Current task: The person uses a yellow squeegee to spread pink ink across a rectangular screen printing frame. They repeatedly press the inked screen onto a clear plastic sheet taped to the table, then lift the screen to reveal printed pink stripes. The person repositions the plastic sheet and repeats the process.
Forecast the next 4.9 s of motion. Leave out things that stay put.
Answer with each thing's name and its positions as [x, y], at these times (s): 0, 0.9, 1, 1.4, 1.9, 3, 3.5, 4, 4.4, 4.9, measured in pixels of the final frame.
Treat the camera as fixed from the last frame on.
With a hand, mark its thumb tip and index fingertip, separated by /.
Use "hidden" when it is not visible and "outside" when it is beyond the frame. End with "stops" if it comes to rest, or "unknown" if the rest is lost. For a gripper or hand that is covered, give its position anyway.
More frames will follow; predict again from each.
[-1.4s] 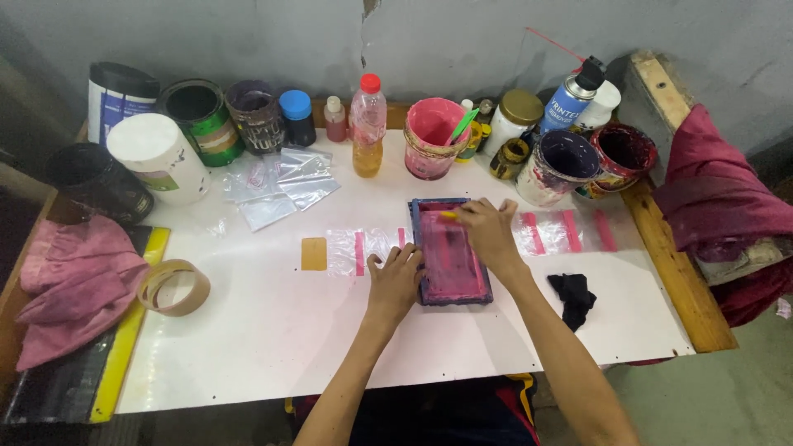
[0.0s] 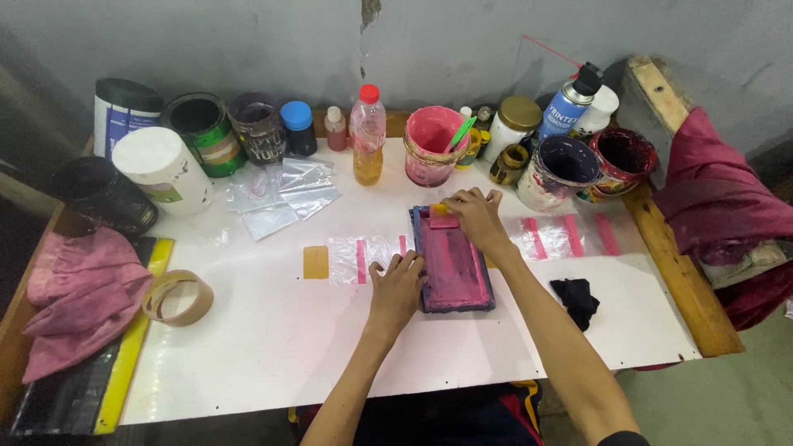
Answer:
yellow squeegee with pink ink: [442, 216] [445, 213] [445, 213] [449, 211] [429, 209] [237, 251] [228, 252] stops
blue screen printing frame with pink ink: [452, 258] [449, 259] [449, 259] [452, 256] [434, 256] [230, 301] [214, 300] stops
left hand: [425, 277]/[423, 273] [329, 262]/[336, 254] [326, 264]/[336, 254] [322, 272]/[335, 254] [342, 259]/[352, 238] [187, 303]/[184, 286] [181, 287]/[169, 277] [335, 250]/[342, 230] [339, 248]/[343, 247] [341, 246]/[329, 236]
right hand: [453, 209]/[441, 205] [480, 273]/[484, 268] [479, 271]/[481, 266] [482, 271]/[483, 265] [469, 271]/[470, 268] [348, 321]/[350, 301] [447, 261]/[443, 249] [473, 238]/[467, 222] [474, 241]/[469, 238] [484, 242]/[480, 236]

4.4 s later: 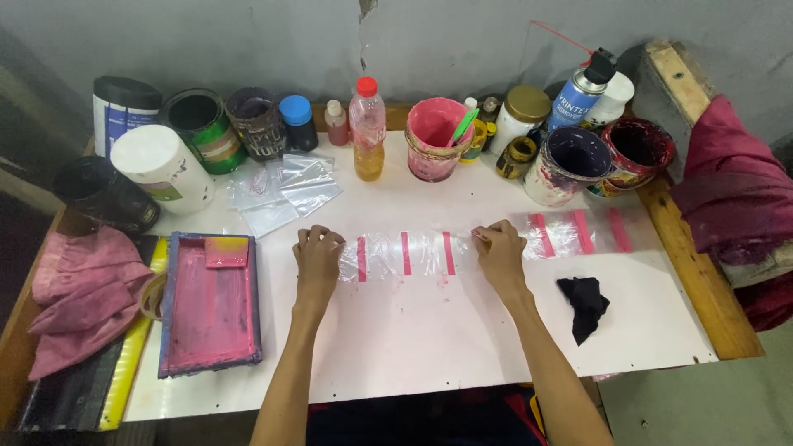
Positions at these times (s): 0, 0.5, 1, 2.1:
clear plastic sheet with pink stripes: [406, 254] [410, 252] [521, 243] [581, 231]
left hand: [338, 247]/[343, 246] [337, 247]/[325, 236] [450, 249]/[451, 234] [523, 239]/[526, 224]
right hand: [477, 239]/[472, 236] [486, 241]/[482, 235] [601, 234]/[594, 229] [647, 225]/[641, 214]

